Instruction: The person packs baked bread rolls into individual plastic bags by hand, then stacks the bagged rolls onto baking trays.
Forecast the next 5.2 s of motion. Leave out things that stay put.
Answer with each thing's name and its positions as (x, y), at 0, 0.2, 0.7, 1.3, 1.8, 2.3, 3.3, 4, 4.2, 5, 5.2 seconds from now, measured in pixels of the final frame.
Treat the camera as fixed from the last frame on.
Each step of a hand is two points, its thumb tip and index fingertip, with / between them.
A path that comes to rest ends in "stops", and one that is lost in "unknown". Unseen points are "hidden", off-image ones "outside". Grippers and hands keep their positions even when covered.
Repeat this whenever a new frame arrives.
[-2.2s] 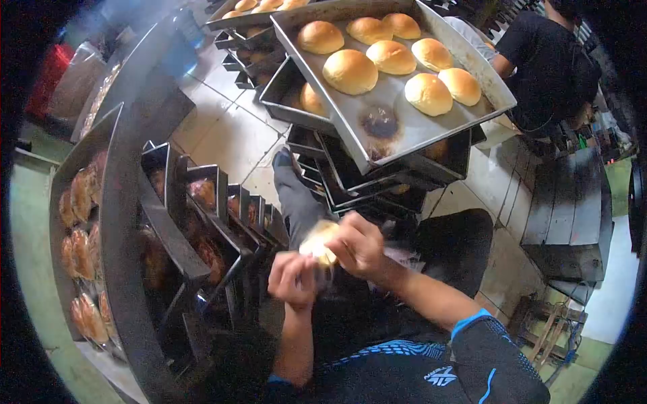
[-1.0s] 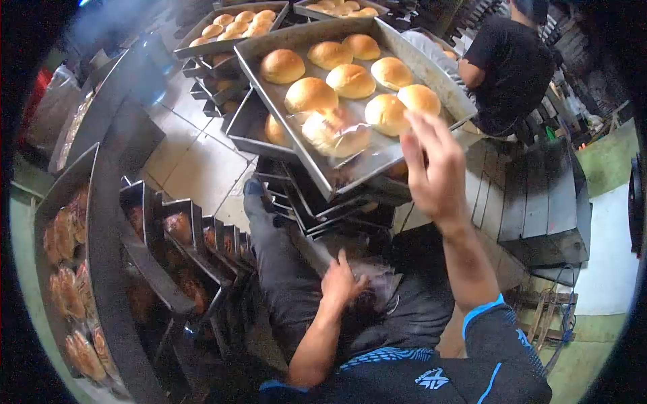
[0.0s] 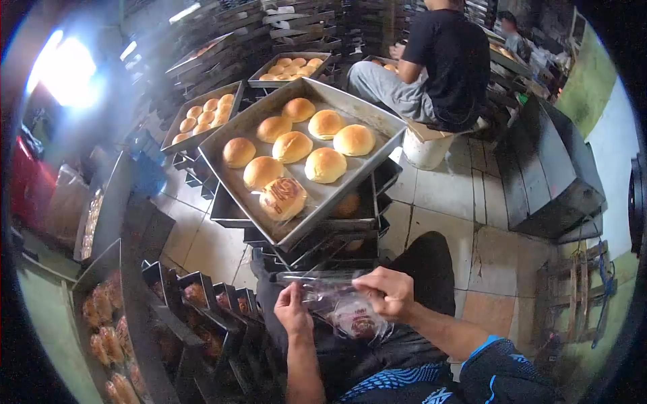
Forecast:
golden bread roll: (354, 139) (354, 139) (364, 136) (319, 300) (283, 335) (291, 298) (275, 314) (303, 339) (283, 333) (360, 130) (360, 130)
clear printed plastic bag: (326, 290) (293, 290) (296, 297) (276, 276) (265, 328) (293, 301) (279, 316) (303, 339) (280, 334) (360, 130) (360, 130)
left hand: (292, 284)/(294, 283) (268, 293)/(273, 293) (261, 295)/(269, 294) (248, 317)/(264, 281) (269, 363)/(253, 303) (269, 302)/(270, 283) (257, 330)/(255, 326) (287, 363)/(289, 364) (261, 347)/(266, 349) (349, 307)/(347, 306) (353, 304)/(348, 307)
right hand: (360, 286)/(358, 284) (347, 153)/(350, 142) (357, 112)/(367, 109) (340, 323)/(327, 303) (328, 363)/(294, 352) (324, 360)/(312, 354) (297, 302)/(296, 302) (326, 322)/(335, 328) (300, 333)/(286, 319) (361, 296)/(356, 289) (364, 308)/(361, 300)

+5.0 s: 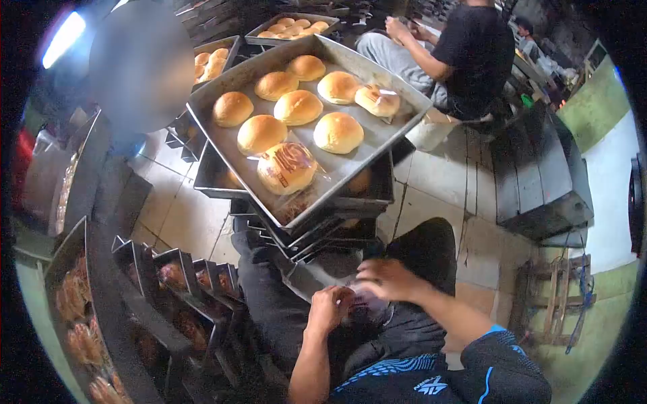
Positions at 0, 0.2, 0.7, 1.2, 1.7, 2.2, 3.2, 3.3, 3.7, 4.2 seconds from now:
golden bread roll: (338, 132) (338, 132) (338, 132) (339, 130) (314, 276) (257, 297) (289, 322) (268, 299) (271, 287) (285, 331)
clear printed plastic bag: hidden (355, 298) (313, 267) (288, 281) (272, 261) (258, 294) (292, 322) (272, 301) (275, 285) (284, 331)
left hand: (350, 295)/(347, 294) (355, 292)/(348, 295) (281, 267)/(284, 267) (253, 276)/(258, 274) (254, 299)/(253, 250) (225, 327)/(247, 282) (268, 349)/(261, 341) (258, 318)/(253, 310) (243, 296)/(244, 298) (265, 352)/(268, 355)
right hand: (367, 285)/(361, 277) (366, 297)/(363, 287) (373, 270)/(372, 268) (314, 126)/(337, 111) (338, 317)/(321, 279) (360, 369)/(337, 365) (320, 312)/(317, 312) (302, 288)/(300, 287) (266, 266)/(273, 267) (312, 318)/(314, 308)

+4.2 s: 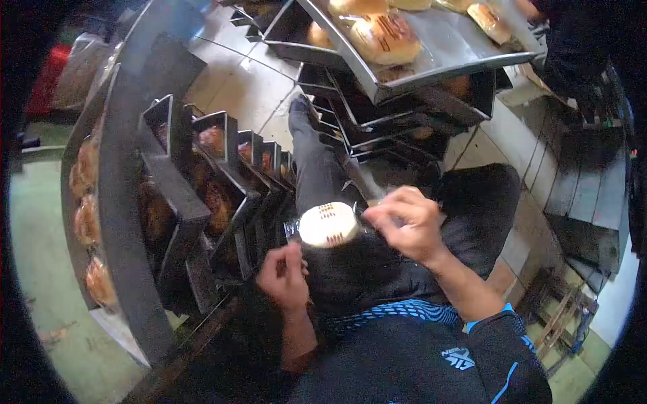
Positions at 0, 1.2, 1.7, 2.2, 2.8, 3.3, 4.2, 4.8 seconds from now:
golden bread roll: (328, 224) (453, 28) stops
golden bread roll: outside outside outside outside (377, 183) (367, 171) (385, 220) (332, 186)
clear printed plastic bag: (326, 224) (453, 28) stops
clear printed plastic bag: hidden (419, 203) (342, 169) (350, 174) (349, 154) (358, 174) (382, 216) (333, 188)
left hand: (295, 245)/(296, 249) (410, 211)/(400, 201) (307, 154)/(313, 150) (301, 150)/(307, 147) (359, 221)/(346, 144) (340, 182)/(343, 150) (351, 213)/(346, 194) (314, 196)/(308, 195)
right hand: (369, 215)/(373, 204) (470, 190)/(468, 183) outside outside (402, 253)/(391, 226) (389, 298)/(386, 292) (412, 199)/(410, 193) (339, 177)/(347, 173)

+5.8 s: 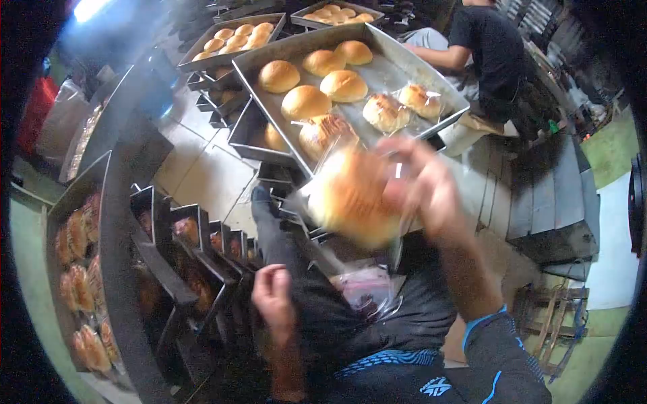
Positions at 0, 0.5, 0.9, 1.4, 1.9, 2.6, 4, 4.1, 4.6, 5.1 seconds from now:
golden bread roll: (356, 196) (386, 68) stops
golden bread roll: (344, 86) (344, 86) (344, 86) (344, 86) (344, 86) (344, 86) (360, 248) (358, 264) (334, 274) (320, 253)
clear printed plastic bag: (354, 196) (385, 68) stops
clear printed plastic bag: hidden hidden (367, 276) (373, 276) (380, 273) (364, 257) (294, 235) (300, 231) (318, 273) (325, 261)
left hand: (281, 269)/(282, 266) (352, 289)/(357, 283) (373, 288)/(365, 286) (375, 284)/(371, 269) (361, 281)/(351, 281) (324, 242)/(324, 238) (296, 242)/(286, 220) (282, 274)/(282, 222) (325, 334)/(319, 247) (300, 260)/(311, 230)
right hand: (384, 185)/(381, 146) (371, 275)/(368, 265) (381, 292)/(378, 279) (395, 279)/(392, 274) (406, 256)/(406, 252) (410, 260)/(410, 252) (377, 280)/(371, 244) (384, 295)/(385, 267) (371, 328)/(348, 309) (350, 338)/(350, 333)

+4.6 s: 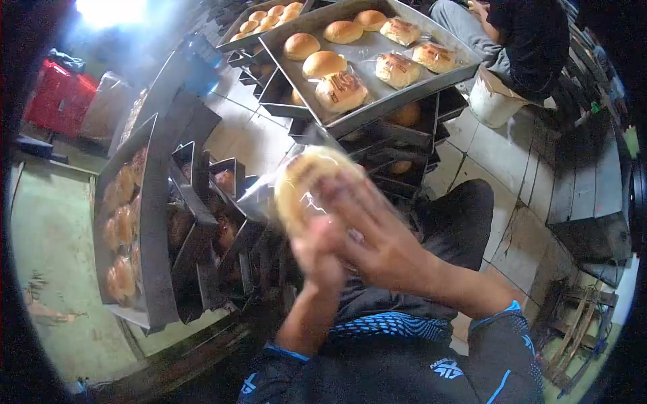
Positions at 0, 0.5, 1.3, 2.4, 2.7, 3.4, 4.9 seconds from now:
golden bread roll: (317, 192) (321, 185) (315, 220) (308, 238) (363, 136) (373, 41) (373, 41)
golden bread roll: (325, 66) (325, 66) (325, 66) (325, 66) (325, 66) (325, 66) (344, 179)
clear printed plastic bag: (303, 190) (325, 194) (321, 227) (307, 237) (364, 140) (373, 41) (373, 41)
clear printed plastic bag: hidden hidden hidden hidden hidden (385, 222) (297, 162)
left hand: (283, 227)/(301, 164) (294, 182)/(312, 163) (276, 228)/(274, 222) (275, 231)/(280, 234) (283, 208)/(288, 204) (372, 207)/(362, 183) (254, 190)/(282, 157)
right hand: (346, 249)/(314, 214) (334, 266)/(334, 259) (332, 205)/(331, 200) (317, 242)/(297, 216) (345, 89)/(346, 90) (414, 219)/(411, 213) (361, 201)/(352, 176)

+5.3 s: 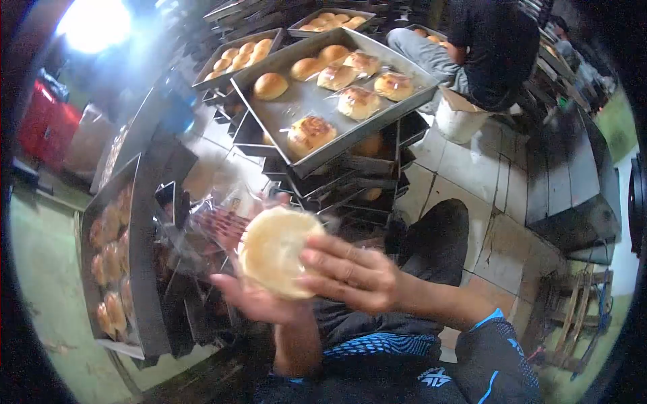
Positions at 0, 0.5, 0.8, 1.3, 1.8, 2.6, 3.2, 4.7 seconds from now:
golden bread roll: (281, 252) (288, 210) (288, 220) (306, 231) (288, 241) (309, 284) (277, 143) (253, 101)
clear printed plastic bag: (217, 224) (284, 207) (287, 223) (305, 239) (286, 243) (307, 283) (276, 145) (253, 101)
left hand: (207, 279)/(257, 206) (259, 238)/(284, 193) (253, 232)/(276, 205) (272, 237)/(300, 221) (258, 264)/(253, 260) (279, 299)/(281, 302) (277, 244)/(277, 241) (254, 217)/(257, 217)
right hand: (333, 287)/(307, 268) (317, 276)/(291, 238) (325, 289)/(321, 276) (324, 246)/(321, 230) (305, 233)/(303, 229) (331, 270)/(340, 282) (286, 124)/(296, 113) (257, 91)/(264, 87)

